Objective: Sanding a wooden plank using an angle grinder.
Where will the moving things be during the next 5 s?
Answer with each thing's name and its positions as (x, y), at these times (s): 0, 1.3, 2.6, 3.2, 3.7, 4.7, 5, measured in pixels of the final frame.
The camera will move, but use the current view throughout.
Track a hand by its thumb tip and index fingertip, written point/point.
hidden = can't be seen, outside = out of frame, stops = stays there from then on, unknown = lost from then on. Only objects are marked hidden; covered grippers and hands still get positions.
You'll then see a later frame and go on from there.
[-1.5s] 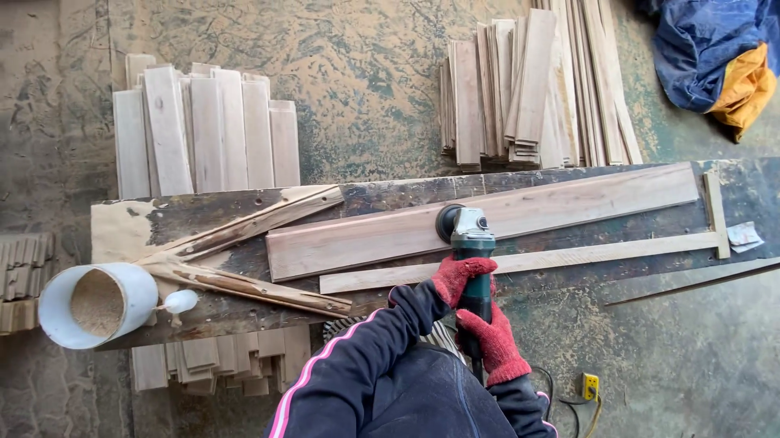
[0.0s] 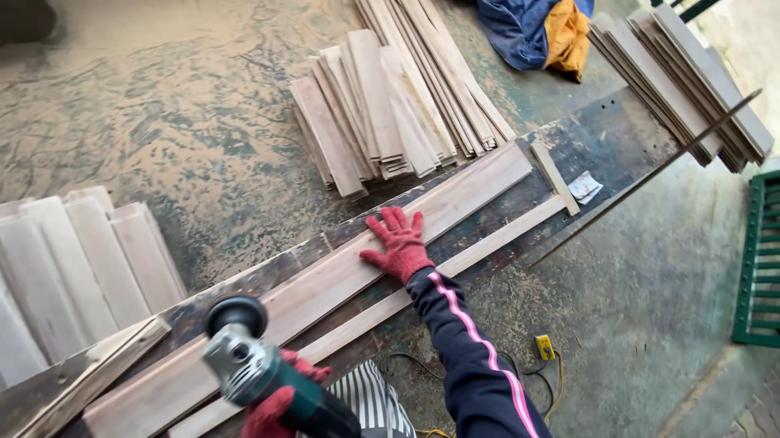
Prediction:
teal and silver angle grinder: (271, 380) (263, 428) (297, 357) (235, 394) (210, 404) (281, 366) (241, 378)
long wide wooden plank: (335, 277) (370, 263) (342, 297) stops
left hand: (292, 395)/(293, 354) (260, 426)/(257, 397) (304, 365)/(309, 350) (236, 402)/(246, 385) (210, 410)/(222, 392) (284, 368)/(291, 355) (245, 381)/(254, 368)
right hand: (362, 257)/(369, 219) (366, 300)/(357, 245) (323, 413)/(326, 376) outside/(269, 409) outside/(249, 404) (301, 420)/(306, 382) (273, 429)/(277, 389)

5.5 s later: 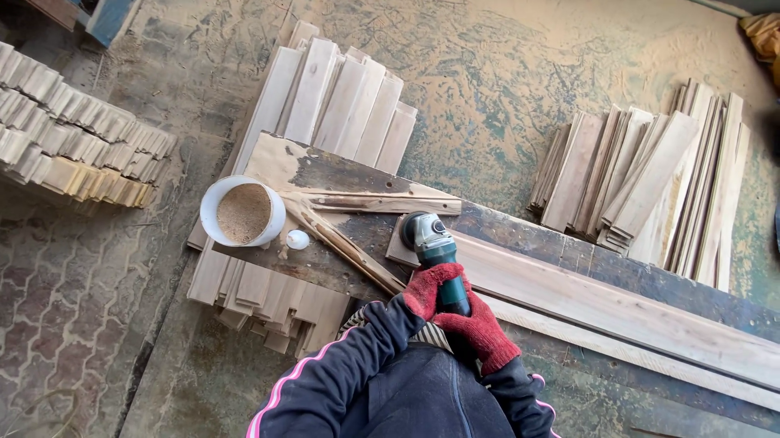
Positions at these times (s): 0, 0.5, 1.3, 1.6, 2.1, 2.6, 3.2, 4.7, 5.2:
teal and silver angle grinder: (441, 270) (445, 275) (544, 324) (509, 308) (486, 304) (513, 314) (439, 280) (571, 338) (482, 311)
left hand: (455, 272)/(460, 270) (465, 276)/(461, 272) (567, 334)/(562, 327) (529, 316)/(528, 310) (502, 313)/(504, 306) (533, 322)/(531, 317) (454, 284)/(458, 282) (591, 348)/(584, 339) (497, 318)/(497, 312)
right hand: (440, 321)/(446, 295) (433, 327)/(446, 306) (524, 368)/(528, 358) (494, 357)/(501, 337) (477, 355)/(482, 330) (496, 358)/(502, 344) (428, 326)/(438, 312) (548, 375)/(548, 368) (466, 356)/(474, 342)

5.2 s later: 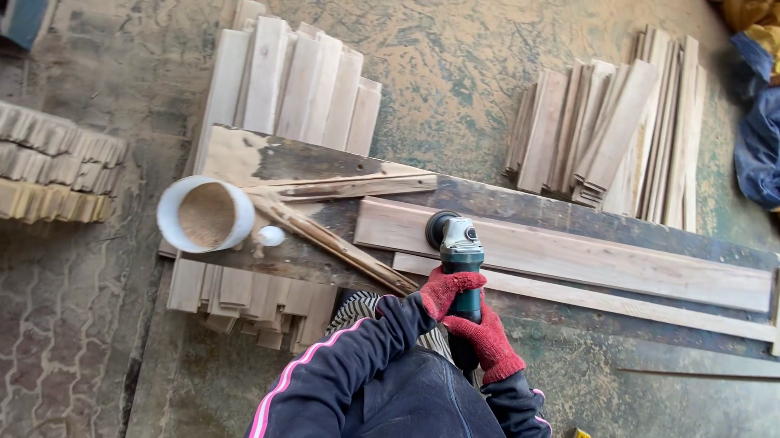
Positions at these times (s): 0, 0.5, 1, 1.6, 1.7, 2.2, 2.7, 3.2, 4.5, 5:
teal and silver angle grinder: (462, 276) (394, 286) (409, 279) (406, 259) (407, 252) (408, 256) (440, 261) (421, 252) (401, 274) (514, 287)
left hand: (478, 281)/(477, 275) (407, 291)/(413, 285) (422, 284)/(423, 274) (419, 261)/(421, 254) (421, 255)/(422, 247) (422, 259)/(424, 256) (454, 266)/(453, 258) (444, 248)/(436, 244) (415, 279)/(421, 274) (533, 293)/(528, 286)
right hand: (452, 323)/(458, 309) (393, 337)/(401, 314) (409, 329)/(416, 305) (410, 308)/(413, 284) (410, 302)/(415, 278) (411, 306)/(418, 285) (434, 308)/(442, 296) (406, 297)/(424, 284) (401, 324)/(408, 301) (504, 331)/(504, 321)

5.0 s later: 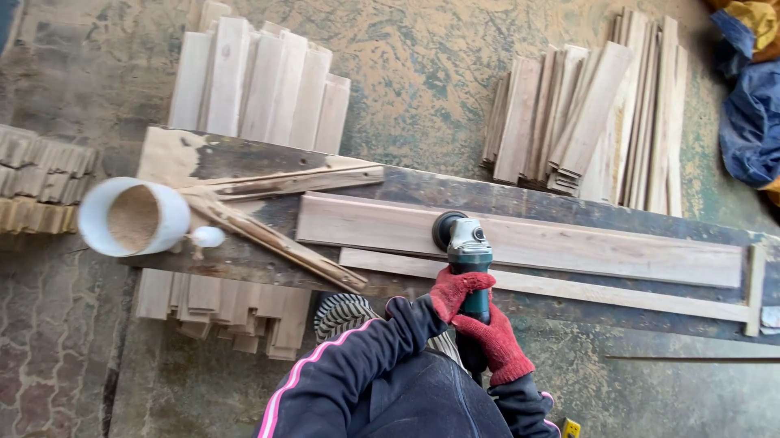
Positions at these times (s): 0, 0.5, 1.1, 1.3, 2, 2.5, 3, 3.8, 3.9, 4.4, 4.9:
teal and silver angle grinder: (470, 276) (459, 258) (516, 269) (495, 268) (356, 244) (351, 265) (461, 269) (408, 274) (391, 273) (372, 267) (520, 266)
left hand: (486, 281)/(484, 274) (478, 254)/(467, 250) (535, 269)/(523, 263) (515, 268)/(505, 262) (374, 231)/(369, 234) (371, 250)/(369, 253) (478, 271)/(470, 264) (424, 277)/(421, 269) (405, 275)/(404, 269) (389, 257)/(383, 259) (535, 263)/(519, 260)
right hand: (461, 322)/(465, 312) (445, 303)/(457, 292) (504, 307)/(504, 305) (489, 311)/(491, 302) (344, 300)/(362, 281) (348, 320)/(364, 295) (461, 319)/(463, 302) (408, 326)/(415, 302) (391, 327)/(399, 300) (359, 321)/(377, 298) (516, 307)/(521, 296)

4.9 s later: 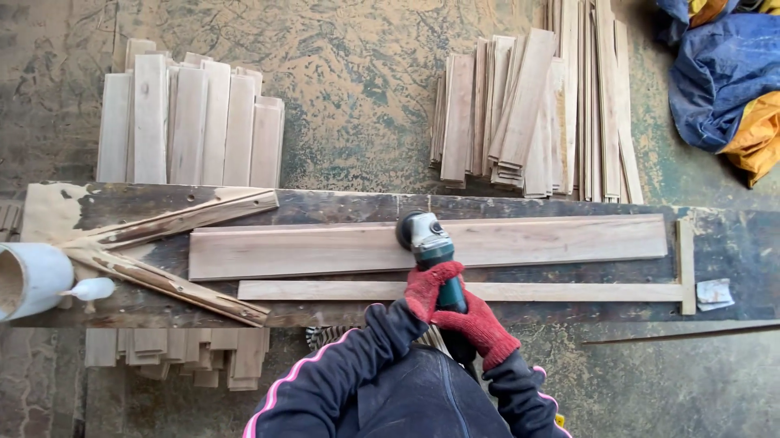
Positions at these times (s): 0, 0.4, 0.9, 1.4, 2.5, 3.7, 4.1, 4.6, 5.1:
teal and silver angle grinder: (440, 270) (459, 267) (342, 265) (396, 266) (414, 299) (477, 275) (471, 278) (471, 285) (426, 292)
left hand: (458, 264)/(447, 262) (480, 266)/(468, 261) (358, 254)/(356, 258) (417, 258)/(410, 257) (426, 305)/(422, 296) (496, 279)/(482, 271) (491, 280)/(487, 276) (488, 290)/(482, 285) (443, 296)/(444, 291)
right hand: (427, 317)/(440, 302) (450, 317)/(459, 302) (335, 320)/(353, 296) (386, 318)/(400, 299) (409, 358)/(414, 340) (464, 318)/(474, 306) (469, 330)/(469, 312) (464, 338)/(467, 320) (430, 347)/(430, 321)

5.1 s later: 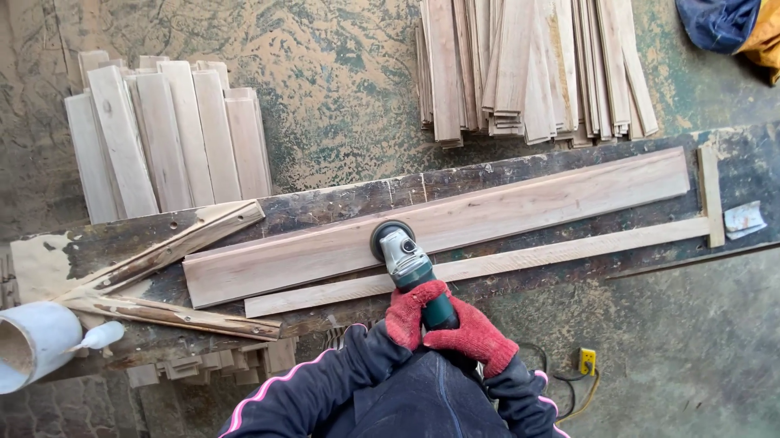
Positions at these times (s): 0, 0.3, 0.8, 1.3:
teal and silver angle grinder: (422, 286) (471, 276) (522, 268) (619, 282)
left hand: (438, 290)/(440, 282) (490, 279)/(486, 275) (544, 266)/(528, 264) (625, 292)/(619, 266)
right hand: (433, 342)/(432, 312) (475, 332)/(475, 308) (530, 324)/(528, 299) (645, 344)/(595, 314)

